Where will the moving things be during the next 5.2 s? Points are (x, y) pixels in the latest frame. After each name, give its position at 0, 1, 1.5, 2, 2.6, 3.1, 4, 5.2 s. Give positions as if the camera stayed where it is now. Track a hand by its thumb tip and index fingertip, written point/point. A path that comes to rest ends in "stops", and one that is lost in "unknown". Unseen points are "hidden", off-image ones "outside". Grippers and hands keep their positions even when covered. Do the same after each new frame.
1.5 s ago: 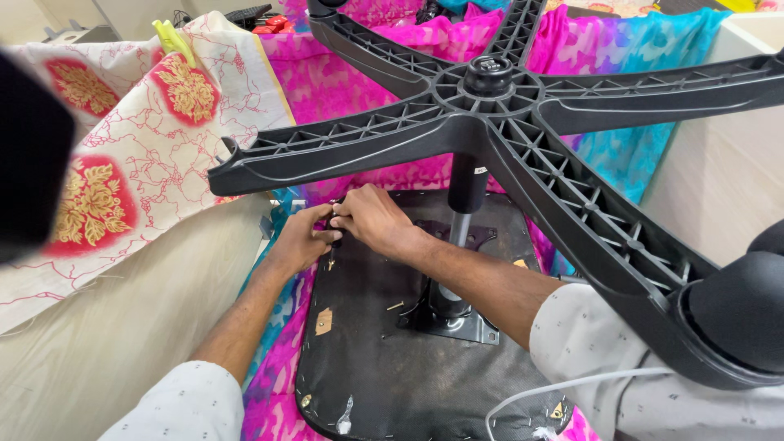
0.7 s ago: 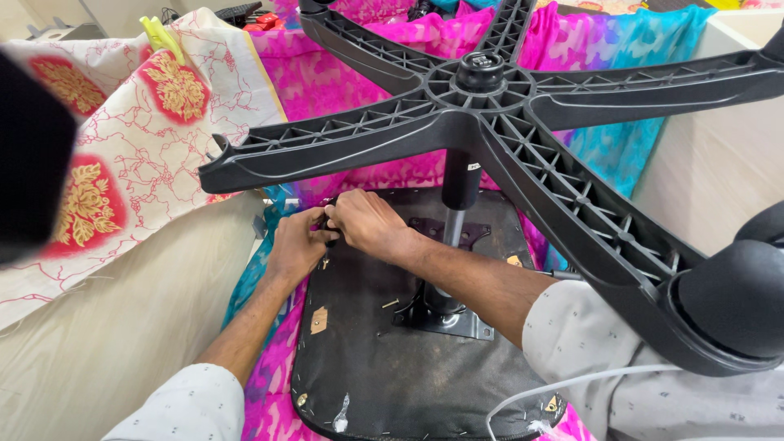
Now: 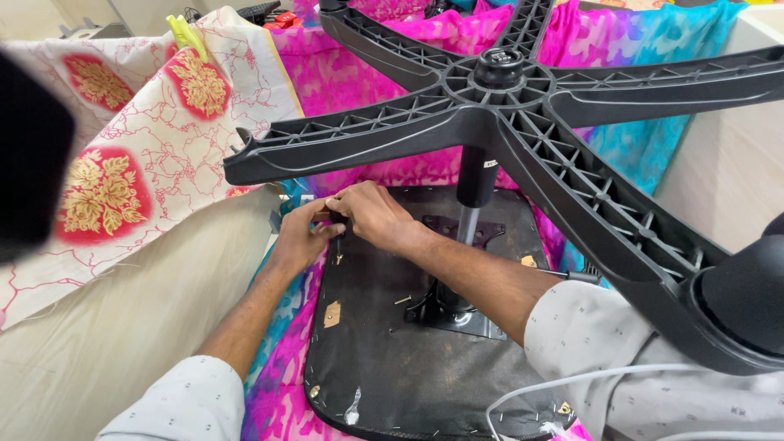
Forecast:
black-handled screwdriver: (338, 224) (341, 219) (335, 215) (329, 214) (328, 214) (328, 218) (323, 219) (326, 213)
left hand: (342, 226)/(339, 202) (335, 215)/(343, 196) (346, 219)/(330, 203) (330, 219)/(323, 205) (332, 220)/(326, 207) (336, 223)/(334, 203) (336, 226)/(328, 219) (330, 215)/(321, 199)
right hand: (337, 207)/(330, 202) (336, 205)/(337, 191) (343, 210)/(324, 199) (322, 217)/(324, 197) (326, 214)/(319, 194) (331, 210)/(319, 201) (323, 224)/(324, 204) (325, 206)/(319, 186)

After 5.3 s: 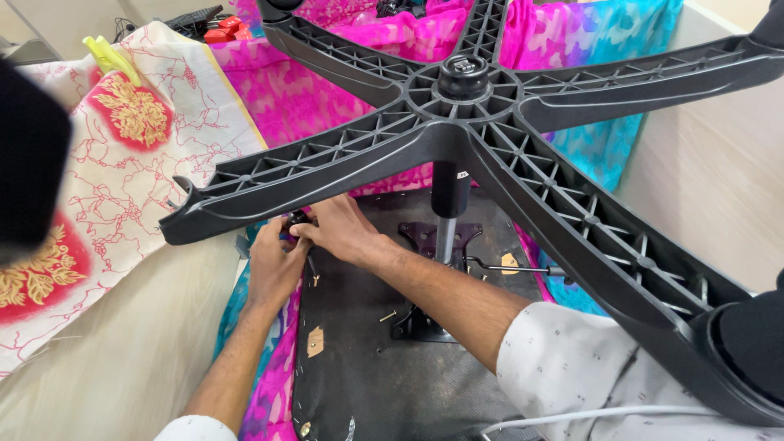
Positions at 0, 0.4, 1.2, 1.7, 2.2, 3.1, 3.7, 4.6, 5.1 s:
left hand: (308, 233)/(295, 218) (308, 230)/(302, 213) (311, 232)/(304, 218) (318, 237)/(305, 218) (306, 235)/(291, 235) (327, 239)/(306, 230) (318, 245)/(299, 237) (307, 233)/(300, 217) (305, 233)/(293, 224)
right hand: (298, 230)/(300, 201) (307, 219)/(289, 208) (310, 226)/(294, 212) (308, 231)/(297, 213) (305, 244)/(297, 226) (303, 236)/(298, 223) (302, 239)/(293, 223) (302, 228)/(283, 220) (298, 233)/(283, 218)

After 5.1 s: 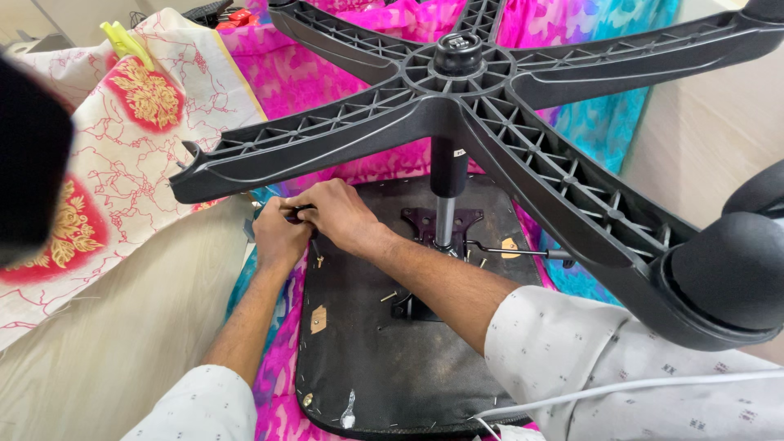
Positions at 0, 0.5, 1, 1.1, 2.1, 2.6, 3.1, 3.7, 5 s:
left hand: (308, 215)/(296, 207) (313, 215)/(302, 200) (317, 218)/(299, 207) (317, 215)/(307, 207) (315, 209)/(308, 207) (317, 209)/(299, 213) (321, 208)/(307, 213) (327, 217)/(314, 203) (326, 224)/(307, 208)
right hand: (300, 212)/(286, 197) (307, 211)/(293, 198) (303, 209)/(306, 193) (306, 206)/(310, 196) (311, 208)/(296, 194) (309, 205)/(301, 193) (310, 204)/(296, 187) (310, 204)/(308, 184) (303, 214)/(298, 199)

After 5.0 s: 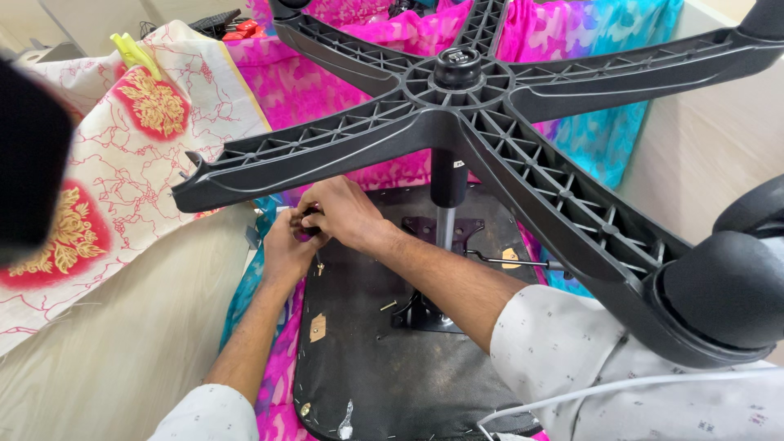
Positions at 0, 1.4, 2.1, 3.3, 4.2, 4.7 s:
left hand: (328, 232)/(310, 216) (319, 226)/(299, 217) (314, 223)/(297, 221) (327, 230)/(308, 225) stops

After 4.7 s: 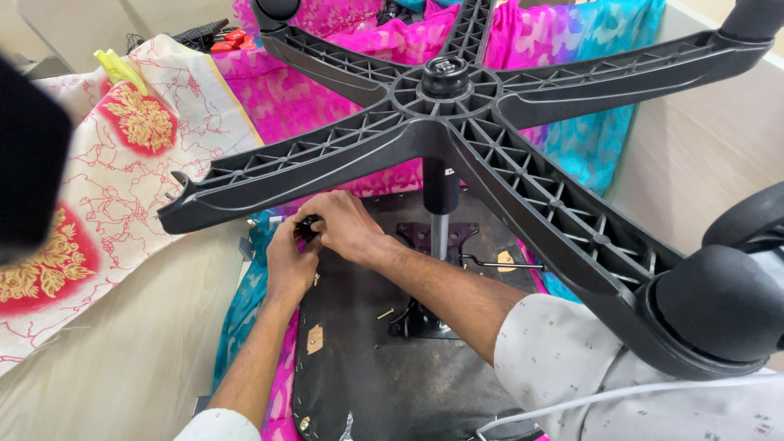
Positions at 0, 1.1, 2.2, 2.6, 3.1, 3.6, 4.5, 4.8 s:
left hand: (318, 237)/(307, 215) (317, 237)/(303, 214) (319, 238)/(296, 232) (319, 235)/(302, 228) (312, 234)/(301, 232) (308, 230)/(291, 230) (328, 241)/(313, 226) (316, 232)/(302, 221)
right hand: (313, 224)/(299, 213) (311, 221)/(300, 207) (309, 222)/(296, 206) (308, 220)/(307, 201) (308, 236)/(297, 219) (311, 240)/(298, 220) (309, 225)/(307, 216) (307, 221)/(300, 209)

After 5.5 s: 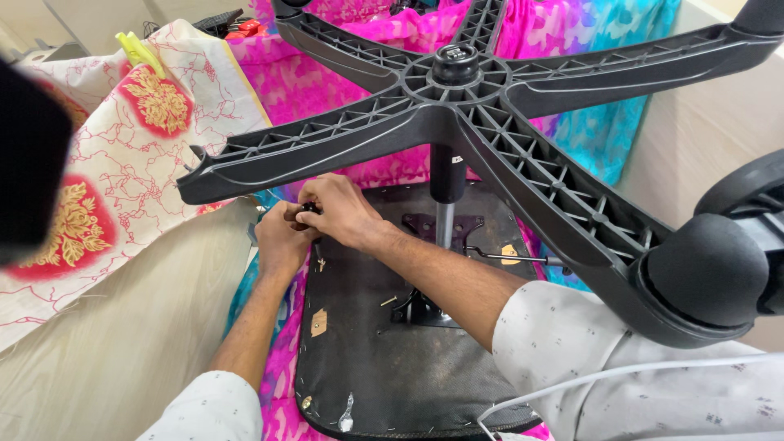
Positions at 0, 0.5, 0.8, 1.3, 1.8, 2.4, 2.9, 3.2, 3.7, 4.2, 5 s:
left hand: (320, 224)/(304, 214) (314, 227)/(304, 215) (323, 236)/(298, 233) (317, 226)/(306, 221) (328, 233)/(316, 215) (326, 229)/(307, 209) (328, 231)/(308, 223) (325, 233)/(313, 221) (333, 232)/(320, 221) (333, 231)/(311, 223) (327, 233)/(314, 212)
right hand: (302, 216)/(307, 201) (308, 215)/(298, 199) (301, 236)/(301, 218) (311, 218)/(308, 196) (320, 221)/(307, 211) (320, 215)/(308, 206) (318, 219)/(313, 205) (319, 215)/(313, 195) (324, 216)/(313, 203) (327, 222)/(321, 200) (319, 218)/(308, 206)

